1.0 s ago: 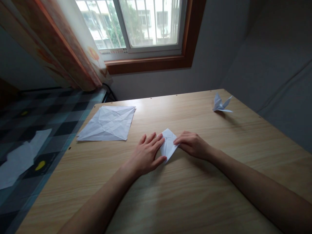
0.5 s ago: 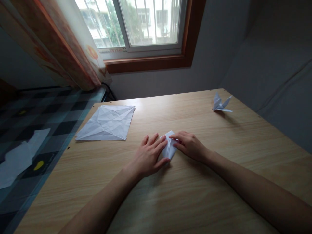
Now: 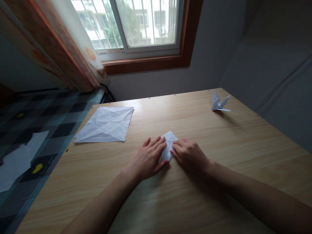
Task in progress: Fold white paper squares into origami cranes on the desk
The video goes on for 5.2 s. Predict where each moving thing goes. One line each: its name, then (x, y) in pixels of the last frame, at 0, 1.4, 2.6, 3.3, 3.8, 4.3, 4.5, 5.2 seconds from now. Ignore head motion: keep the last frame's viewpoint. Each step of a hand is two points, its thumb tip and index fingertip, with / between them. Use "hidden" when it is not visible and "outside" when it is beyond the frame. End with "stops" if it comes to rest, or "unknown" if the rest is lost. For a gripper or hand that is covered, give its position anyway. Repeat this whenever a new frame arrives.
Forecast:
left hand: (168, 161)/(168, 146) (169, 171)/(163, 133) (154, 147)/(154, 151) (159, 151)/(163, 146) (160, 161)/(171, 158) (161, 152)/(165, 149) (162, 150)/(163, 147) (159, 143)/(159, 130)
right hand: (172, 149)/(175, 153) (170, 170)/(173, 152) (175, 157)/(174, 161) (166, 160)/(159, 151) (165, 160)/(162, 152) (171, 160)/(171, 154) (172, 159)/(170, 155) (171, 154)/(168, 155)

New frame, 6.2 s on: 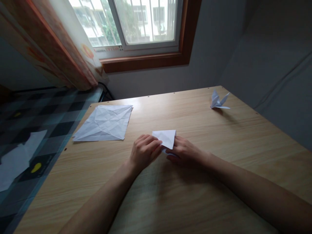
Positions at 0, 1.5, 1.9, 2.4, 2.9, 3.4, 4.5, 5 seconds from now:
partly folded white origami paper: (165, 140) (167, 138) (168, 136) (168, 137) (168, 142) (171, 136) (171, 145) (169, 151)
left hand: (162, 145)/(162, 146) (156, 142)/(155, 148) (165, 148)/(166, 147) (165, 149)/(163, 151) (165, 150)/(164, 151) (168, 156)/(163, 153) (166, 150)/(167, 139) (161, 145)/(165, 137)
right hand: (168, 155)/(164, 151) (163, 166)/(163, 149) (168, 154)/(166, 149) (178, 144)/(171, 144) (176, 144)/(169, 142) (182, 139)/(179, 142) (175, 137)/(176, 139) (171, 140)/(171, 142)

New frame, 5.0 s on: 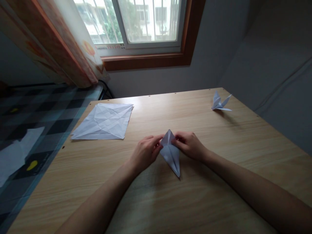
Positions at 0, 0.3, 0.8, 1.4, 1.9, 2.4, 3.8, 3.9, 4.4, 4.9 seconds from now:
partly folded white origami paper: (170, 152) (169, 151) (169, 152) (168, 170) (165, 159) (167, 153) (169, 145) (170, 145) (169, 148) (167, 147)
left hand: (161, 145)/(166, 138) (160, 146)/(163, 133) (160, 147)/(163, 128) (165, 147)/(163, 151) (157, 137)/(156, 143) (154, 145)/(161, 151) (166, 154)/(163, 143) (165, 154)/(164, 143) (162, 149)/(163, 146) (158, 142)/(155, 146)
right hand: (172, 140)/(171, 143) (173, 144)/(168, 136) (171, 139)/(170, 141) (171, 139)/(171, 143) (168, 149)/(166, 146) (176, 144)/(170, 148) (180, 140)/(171, 134) (179, 141)/(170, 136) (177, 144)/(173, 143) (173, 138)/(175, 142)

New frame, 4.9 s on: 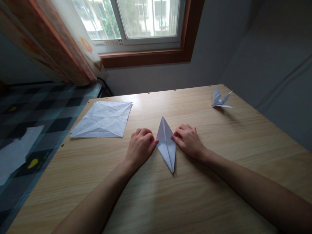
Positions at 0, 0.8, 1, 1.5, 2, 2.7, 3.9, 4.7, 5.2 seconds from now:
partly folded white origami paper: (166, 144) (166, 144) (166, 146) (175, 150) (166, 143) (165, 142) (166, 143) (167, 140) (166, 139)
left hand: (157, 140)/(154, 143) (159, 144)/(158, 137) (157, 142)/(155, 129) (157, 145)/(159, 146) (155, 142)/(157, 140) (158, 142)/(156, 133) (163, 147)/(160, 141) (163, 148)/(164, 147) (163, 147)/(162, 148)
right hand: (172, 136)/(174, 139) (174, 138)/(173, 137) (174, 138)/(174, 139) (183, 140)/(178, 139) (175, 140)/(170, 142) (171, 138)/(169, 131) (169, 147)/(165, 138) (169, 153)/(174, 148) (172, 144)/(175, 148)

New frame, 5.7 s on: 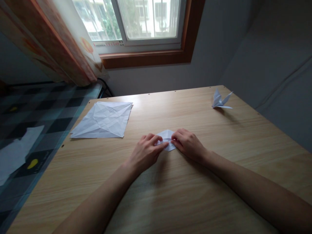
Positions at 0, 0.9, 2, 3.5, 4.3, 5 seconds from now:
partly folded white origami paper: (167, 140) (170, 143) (170, 145) (172, 149) (167, 144) (166, 141)
left hand: (162, 147)/(169, 145) (167, 157)/(172, 146) (167, 152)/(170, 148) (167, 152)/(168, 151) (162, 147)/(163, 147) (164, 150)/(161, 153)
right hand: (173, 140)/(173, 142) (172, 136)/(169, 131) (172, 143)/(173, 143) (173, 146)/(169, 139) (169, 148)/(168, 149) (171, 148)/(175, 151)

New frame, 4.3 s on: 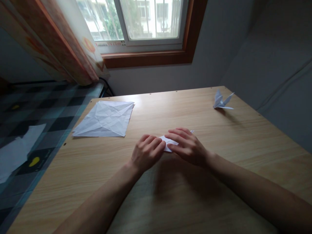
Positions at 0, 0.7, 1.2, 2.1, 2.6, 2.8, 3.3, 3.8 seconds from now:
right hand: (171, 147)/(170, 148) (172, 148)/(177, 151) (172, 144)/(175, 146) (173, 137)/(169, 139) (174, 142)/(173, 145) (174, 144)/(174, 146) (171, 144)/(174, 147) (174, 145)/(168, 139)

